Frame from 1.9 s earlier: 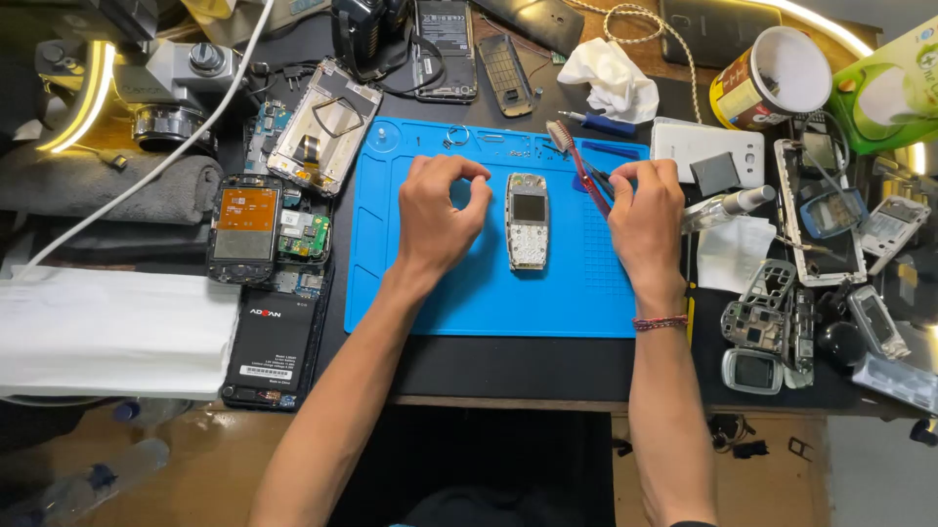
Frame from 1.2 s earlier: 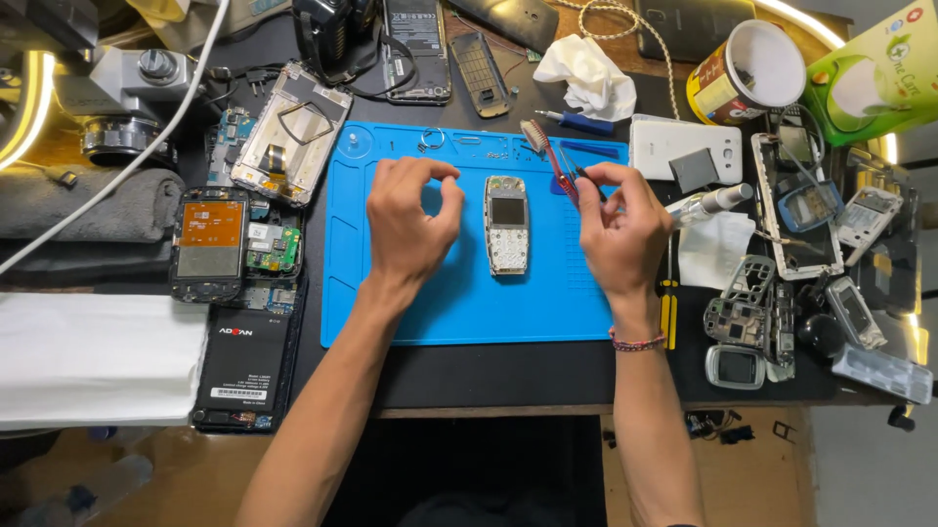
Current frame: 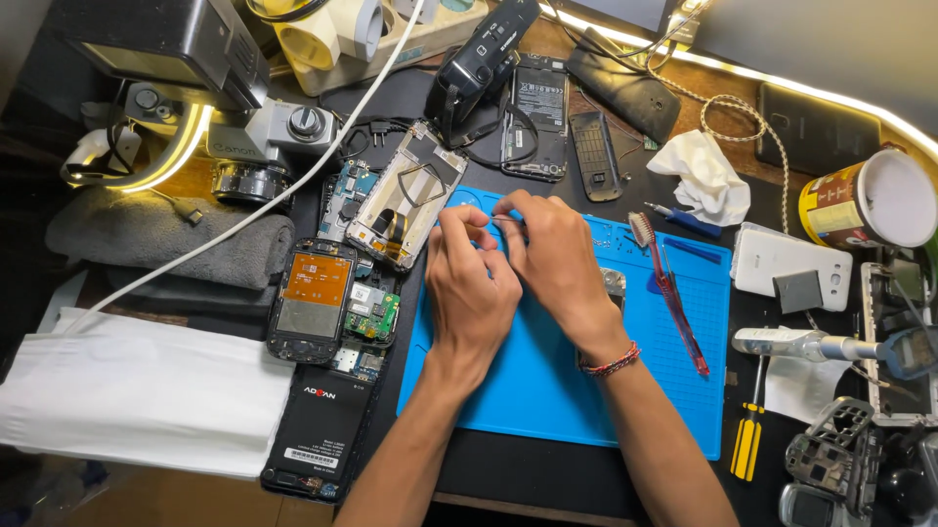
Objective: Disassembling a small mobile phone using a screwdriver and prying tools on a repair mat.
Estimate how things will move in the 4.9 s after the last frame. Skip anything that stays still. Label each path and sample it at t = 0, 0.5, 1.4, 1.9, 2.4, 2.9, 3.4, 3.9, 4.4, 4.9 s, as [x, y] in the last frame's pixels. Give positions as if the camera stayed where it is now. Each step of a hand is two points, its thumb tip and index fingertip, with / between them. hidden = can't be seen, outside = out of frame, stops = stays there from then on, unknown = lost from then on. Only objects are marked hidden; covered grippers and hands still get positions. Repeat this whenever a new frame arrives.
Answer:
small black-handled precision screwdriver: [507, 218] [568, 243] [711, 335] [705, 325] [695, 325] [696, 329] [694, 329] [709, 327] [705, 323] [733, 315]
tiny dark screw: hidden hidden hidden hidden hidden hidden hidden [624, 313] [623, 304] [657, 329]
left hand: [475, 256]/[483, 228] [500, 267]/[528, 239] [645, 318]/[653, 322] [633, 310]/[642, 314] [632, 312]/[642, 316] [631, 312]/[639, 316] [638, 314]/[641, 317] [642, 317]/[640, 320] [643, 316]/[645, 312] [627, 300]/[630, 299]
right hand: [503, 218]/[499, 216] [550, 242]/[558, 244] [675, 321]/[677, 299] [692, 319]/[681, 316] [686, 319]/[675, 320] [682, 319]/[671, 320] [686, 322]/[671, 323] [687, 324]/[687, 320] [689, 319]/[684, 315] [724, 307]/[718, 305]

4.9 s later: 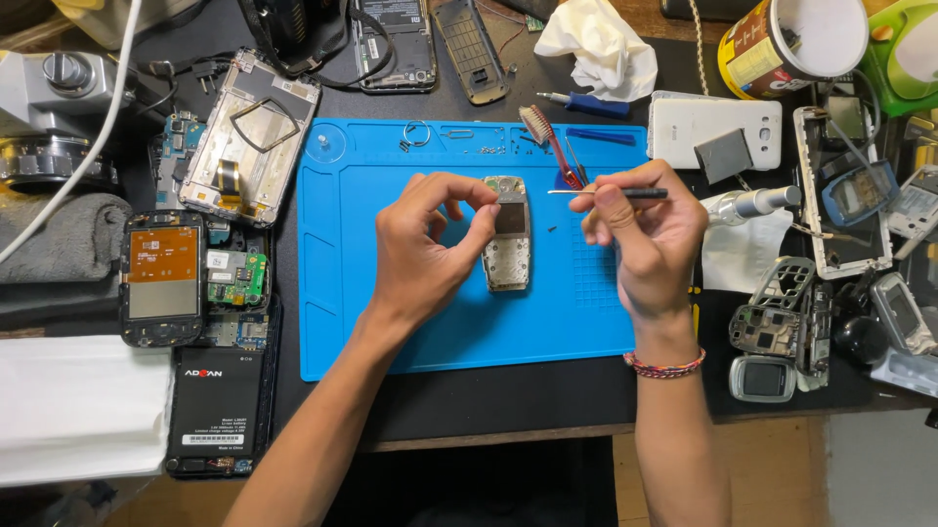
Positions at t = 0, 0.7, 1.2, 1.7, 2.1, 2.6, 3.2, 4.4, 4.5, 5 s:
small black-handled precision screwdriver: [616, 192] [600, 208] [598, 208] [569, 217] [574, 197] [505, 230] [497, 230] [506, 243] [506, 243] [499, 235]
left hand: [494, 201]/[492, 198] [506, 231]/[517, 232] [501, 231]/[516, 235] [505, 236]/[516, 237] [472, 214]/[498, 215] [461, 211]/[463, 201] [408, 206]/[437, 200] [420, 209]/[443, 206] stops
right hand: [604, 184]/[600, 185] [583, 201]/[586, 212] [579, 202]/[582, 215] [564, 228]/[551, 230] [560, 213]/[552, 218] [493, 242]/[489, 252] [481, 246]/[481, 252] [490, 263]/[487, 272] [486, 266]/[483, 272] [481, 249]/[479, 255]

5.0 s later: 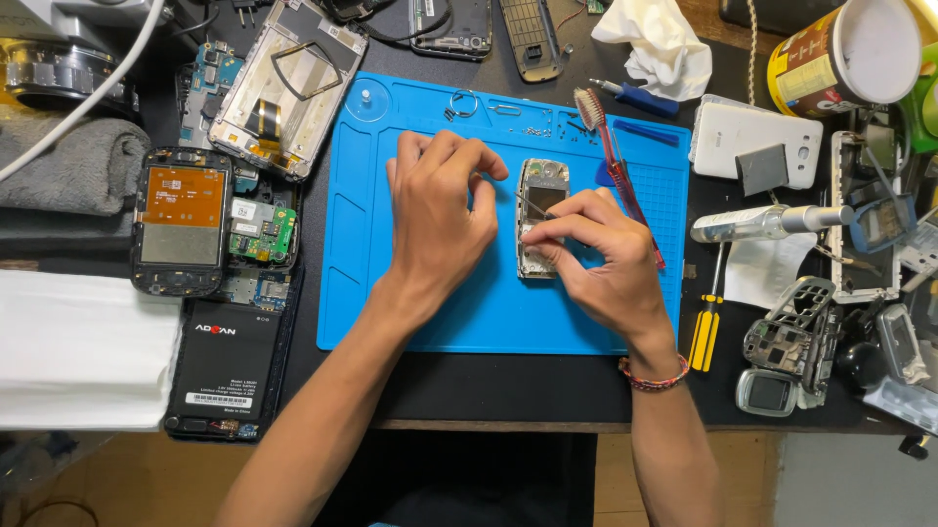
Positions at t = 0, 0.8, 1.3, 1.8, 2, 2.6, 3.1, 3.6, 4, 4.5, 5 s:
small black-handled precision screwdriver: [551, 220] [547, 223] [601, 196] [603, 220] [598, 227] [571, 235] [567, 236] [562, 240] [529, 241] [518, 248] hidden
left hand: [474, 183]/[496, 185] [475, 185]/[497, 187] [489, 192]/[503, 187] [526, 213]/[531, 197] [526, 209]/[531, 204] [531, 207]/[533, 201] [530, 207]/[532, 201] [529, 211]/[527, 202] [522, 211]/[523, 203] [518, 212]/[519, 204] [514, 212]/[519, 204]
right hand: [529, 232]/[528, 238] [531, 237]/[521, 241] [604, 210]/[623, 185] [611, 217]/[603, 214] [596, 223]/[593, 227] [566, 227]/[562, 230] [562, 231]/[556, 233] [535, 238]/[551, 241] [535, 237]/[539, 245] [510, 244]/[536, 240] [518, 241]/[537, 237]

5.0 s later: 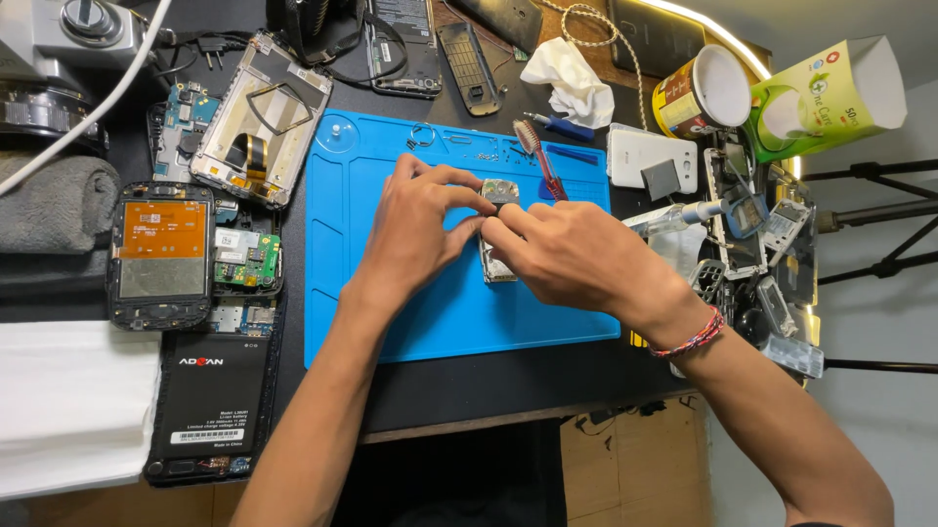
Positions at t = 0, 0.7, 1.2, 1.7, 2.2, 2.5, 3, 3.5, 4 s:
right hand: [494, 244]/[509, 240] [493, 244]/[509, 240] [497, 242]/[511, 232] [498, 243]/[516, 240] [490, 241]/[506, 238] [495, 238]/[508, 241] [501, 236]/[518, 249] [506, 239]/[521, 247] [526, 185]/[522, 188]

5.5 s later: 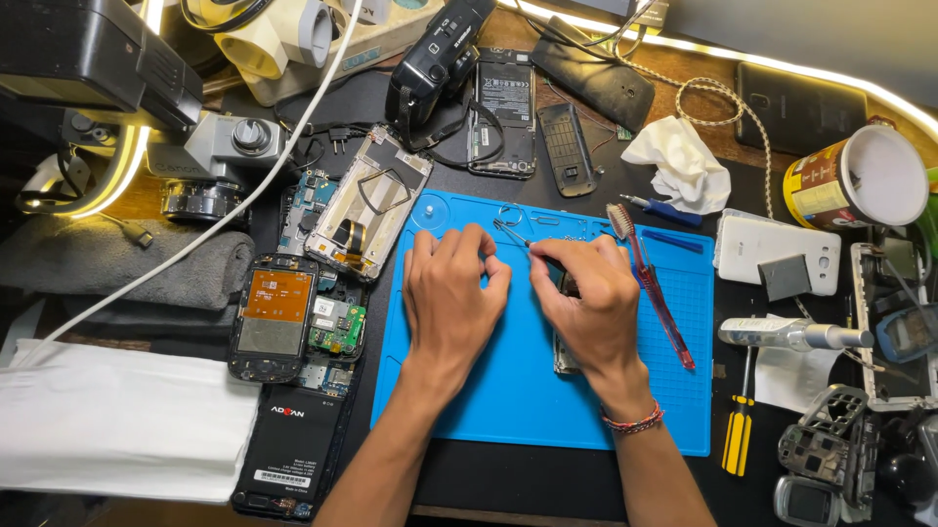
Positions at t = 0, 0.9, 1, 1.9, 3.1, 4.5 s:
small black-handled precision screwdriver: [536, 252] [533, 251] [533, 251] [543, 263] [667, 373] [658, 378]
left hand: [485, 266]/[486, 258] [483, 259]/[502, 226] [481, 258]/[506, 230] [502, 246]/[502, 246] [612, 330]/[616, 321] [615, 335]/[619, 333]
right hand: [539, 250]/[533, 252] [537, 253]/[530, 253] [537, 255]/[531, 255] [546, 267]/[540, 267] [666, 371]/[664, 364] [659, 377]/[652, 365]

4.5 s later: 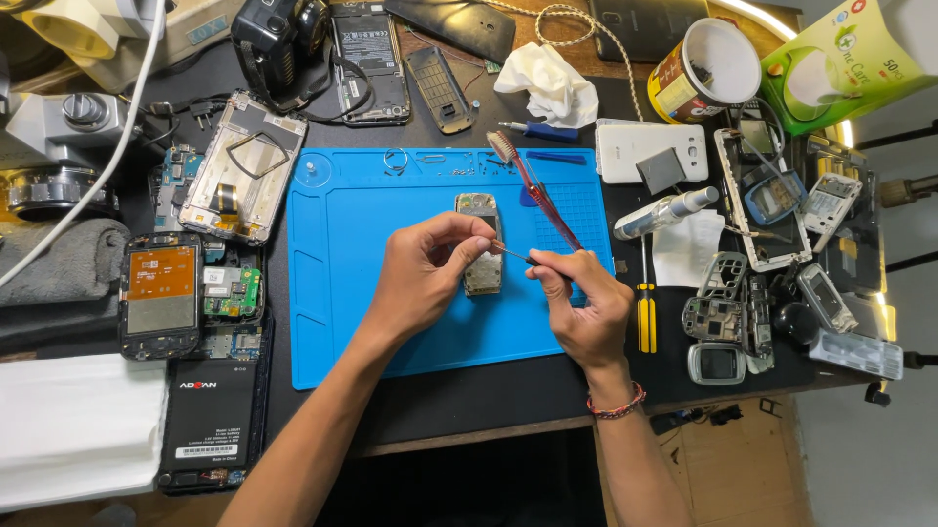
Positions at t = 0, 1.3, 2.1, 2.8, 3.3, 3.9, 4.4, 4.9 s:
small black-handled precision screwdriver: [536, 263] [544, 258] [576, 245] [551, 250] [543, 245] [535, 244] [533, 254] [554, 242]
tiny dark screw: [494, 242] hidden [506, 255] [506, 255] [506, 255] [507, 259] [508, 263] [489, 239]
left hand: [496, 237]/[500, 235] [493, 245]/[488, 214] [414, 220]/[427, 197] [450, 242]/[465, 231] [451, 243]/[466, 235] [461, 252]/[476, 244] [502, 258]/[511, 255] [487, 235]/[490, 241]
right hand: [537, 262]/[530, 253] [540, 255]/[538, 247] [572, 246]/[579, 235] [550, 244]/[542, 243] [540, 247]/[532, 242] [531, 247]/[525, 250] [514, 263]/[528, 246] [568, 242]/[555, 238]

